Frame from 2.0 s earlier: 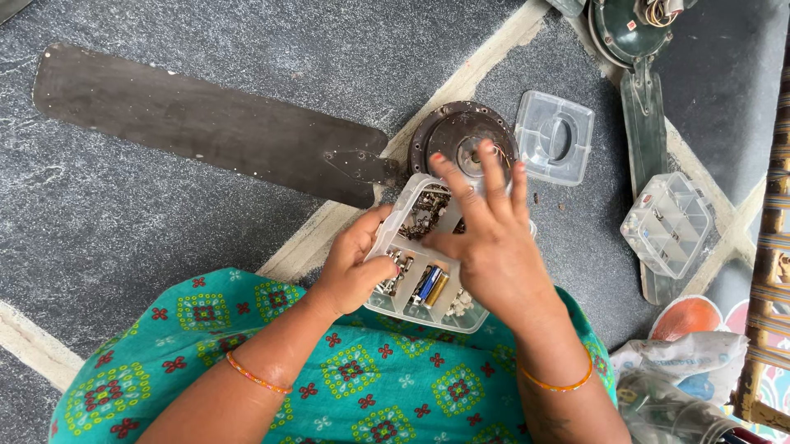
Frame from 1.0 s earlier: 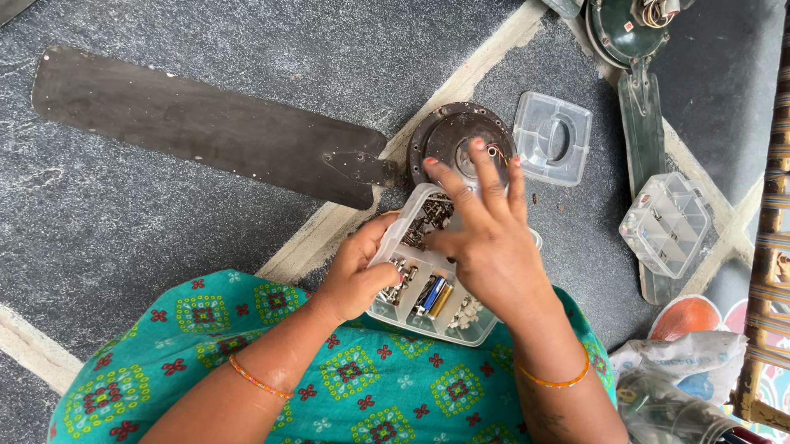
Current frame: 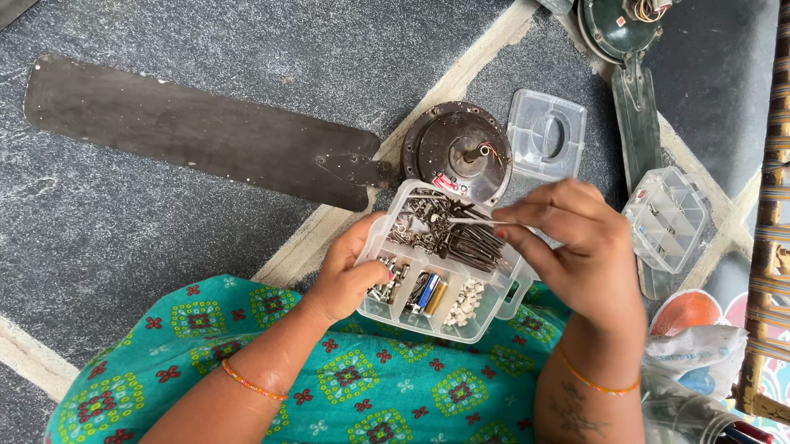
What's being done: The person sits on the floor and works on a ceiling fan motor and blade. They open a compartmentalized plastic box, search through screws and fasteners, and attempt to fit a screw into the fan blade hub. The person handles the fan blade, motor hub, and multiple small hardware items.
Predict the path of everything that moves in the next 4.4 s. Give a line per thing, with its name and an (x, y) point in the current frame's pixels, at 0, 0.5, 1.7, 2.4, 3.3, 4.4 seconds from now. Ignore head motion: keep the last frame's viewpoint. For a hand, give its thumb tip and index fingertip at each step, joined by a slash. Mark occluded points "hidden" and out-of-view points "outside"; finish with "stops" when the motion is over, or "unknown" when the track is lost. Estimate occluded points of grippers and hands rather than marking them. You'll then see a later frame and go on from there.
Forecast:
clear compartment box of screws and fasteners: (442, 261) (440, 257) (436, 252) (434, 252) (435, 246) (435, 244)
gold battery: (436, 297) (437, 294) (436, 288) (434, 287) stops
right hand: (500, 232)/(502, 216) (499, 249)/(458, 233) (491, 225)/(477, 193) (488, 230)/(483, 210) (448, 227)/(445, 221) (464, 228)/(439, 212)

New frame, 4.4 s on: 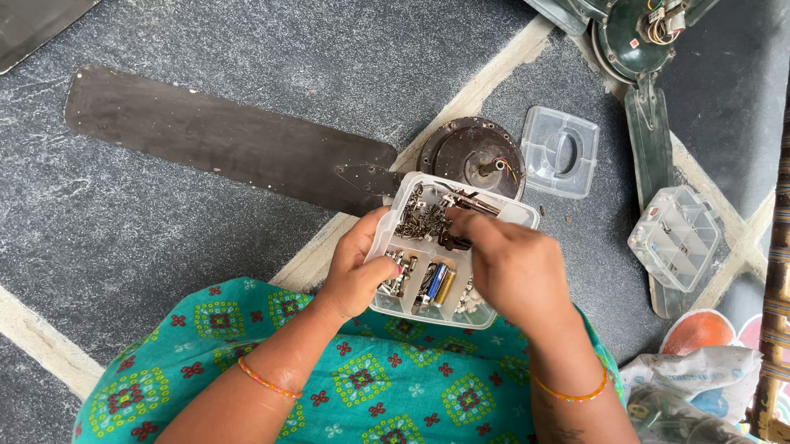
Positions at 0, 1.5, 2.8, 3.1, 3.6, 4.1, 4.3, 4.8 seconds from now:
clear compartment box of screws and fasteners: (449, 250) (446, 252) (449, 256) (444, 248) (446, 250) (437, 237) (435, 234) (429, 233)
gold battery: (446, 286) (440, 295) (443, 291) (443, 286) (445, 287) (442, 275) (440, 272) (440, 269)
left hand: (390, 266)/(409, 213) (393, 267)/(408, 216) (393, 269)/(410, 218) (389, 262)/(402, 213) (388, 264)/(404, 214) (384, 256)/(395, 213) (385, 249)/(394, 211) (384, 237)/(384, 214)
right hand: (480, 234)/(456, 218) (450, 273)/(422, 247) (467, 258)/(456, 222) (473, 252)/(460, 226) (476, 251)/(469, 217) (466, 255)/(453, 247) (458, 256)/(449, 250) (376, 298)/(375, 287)

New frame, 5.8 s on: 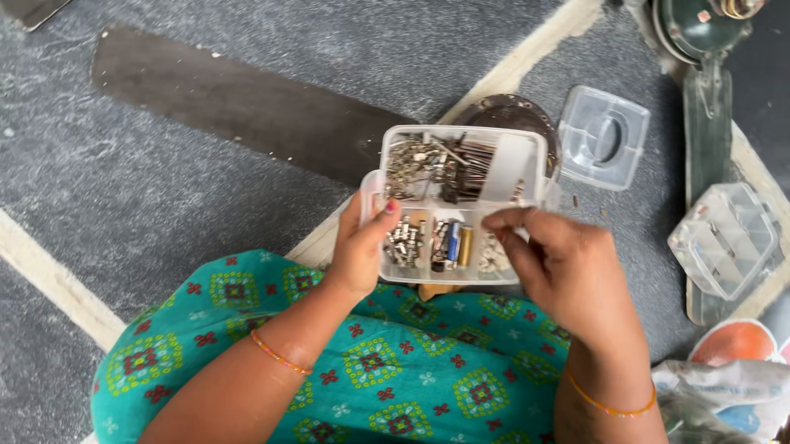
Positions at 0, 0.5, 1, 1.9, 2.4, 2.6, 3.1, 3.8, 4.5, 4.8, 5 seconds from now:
right hand: (506, 235)/(497, 219) (483, 255)/(470, 235) (465, 246)/(465, 238) (440, 250)/(442, 238) (452, 231)/(459, 227) (447, 246)/(443, 238) (438, 243)/(439, 237) (468, 230)/(464, 219) (478, 247)/(454, 228) (446, 258)/(446, 246) (435, 262)/(440, 252)

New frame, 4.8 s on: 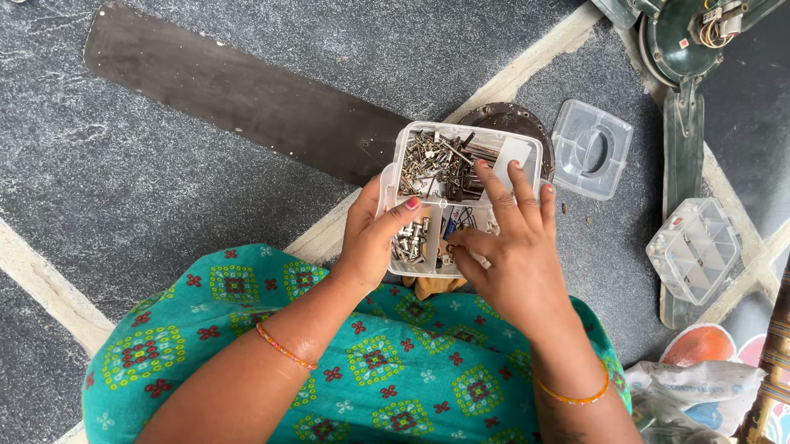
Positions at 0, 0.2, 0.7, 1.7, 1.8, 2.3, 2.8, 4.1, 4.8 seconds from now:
clear compartment box of screws and fasteners: (465, 201) (467, 203) (466, 204) (465, 203) (465, 204) (465, 203) (466, 202) (446, 208) (340, 103)
gold battery: (463, 246) (464, 246) (466, 246) hidden hidden hidden hidden hidden (388, 146)
left hand: (412, 201)/(415, 171) (416, 203)/(417, 170) (413, 203)/(414, 171) (413, 204)/(416, 172) (414, 204)/(416, 172) (415, 204)/(416, 171) (416, 204)/(417, 171) (405, 208)/(406, 182) (292, 135)/(290, 107)
right hand: (455, 256)/(456, 244) (443, 261)/(449, 250) (482, 236)/(494, 238) (451, 248)/(454, 235) (447, 248)/(453, 239) (444, 247)/(448, 239) (443, 230)/(448, 227) (435, 246)/(445, 247) (536, 188)/(530, 183)

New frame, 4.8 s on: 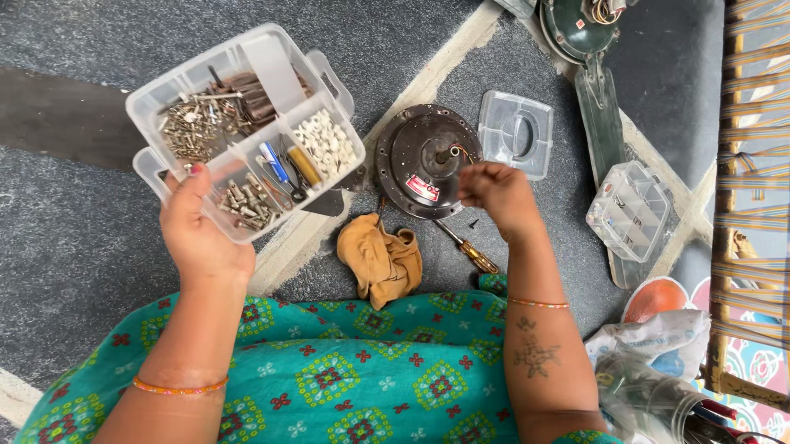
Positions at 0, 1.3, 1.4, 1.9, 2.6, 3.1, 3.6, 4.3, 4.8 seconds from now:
clear compartment box of screws and fasteners: (244, 132) (331, 162) (354, 177) (379, 201) (388, 206) (391, 207) (257, 140) (247, 137) (250, 137)
gold battery: (305, 166) (357, 203) (368, 217) (381, 244) (397, 234) (409, 227) (309, 173) (300, 172) (302, 173)
left hand: (197, 173)/(193, 144) (270, 196)/(262, 151) (292, 205)/(285, 160) (325, 220)/(324, 175) (328, 228)/(333, 183) (331, 230)/(337, 186) (216, 190)/(202, 153) (207, 185)/(201, 146) (211, 185)/(202, 146)
right hand: (468, 180)/(462, 175) (491, 166)/(482, 168) (475, 202)/(463, 193) (386, 255)/(387, 224) (392, 279)/(384, 262) (416, 238)/(423, 215) (468, 191)/(462, 176) (464, 186)/(459, 161) (459, 178)/(466, 153)

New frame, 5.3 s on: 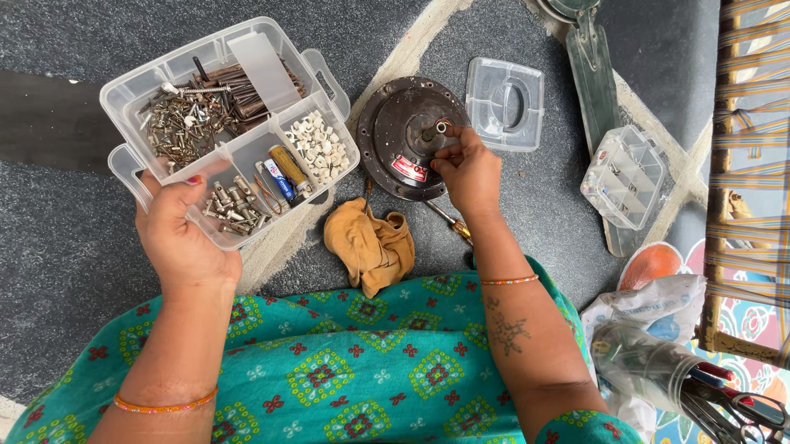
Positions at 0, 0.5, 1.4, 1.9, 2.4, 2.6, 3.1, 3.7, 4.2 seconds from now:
clear compartment box of screws and fasteners: (230, 131) (231, 130) (238, 135) (245, 137) (298, 153) (331, 170) (331, 174) (304, 157) (263, 142)
gold battery: (288, 166) (290, 166) (295, 170) (299, 170) (332, 190) (352, 208) (356, 211) (339, 196) (311, 180)
small metal screw: (467, 155) (478, 147) (484, 139) hidden hidden hidden hidden hidden hidden
left hand: (189, 183)/(175, 143) (192, 186)/(179, 143) (197, 191)/(186, 147) (202, 191)/(191, 149) (242, 205)/(235, 154) (268, 212)/(265, 157) (270, 217)/(266, 158) (248, 207)/(239, 153) (217, 199)/(206, 150)
right hand: (438, 164)/(446, 135) (462, 158)/(468, 138) (474, 149)/(482, 133) (435, 175)/(439, 167) (443, 157)/(428, 150) (454, 163)/(415, 161) (447, 239)/(447, 239) (451, 233)/(458, 231) (438, 236)/(452, 224)

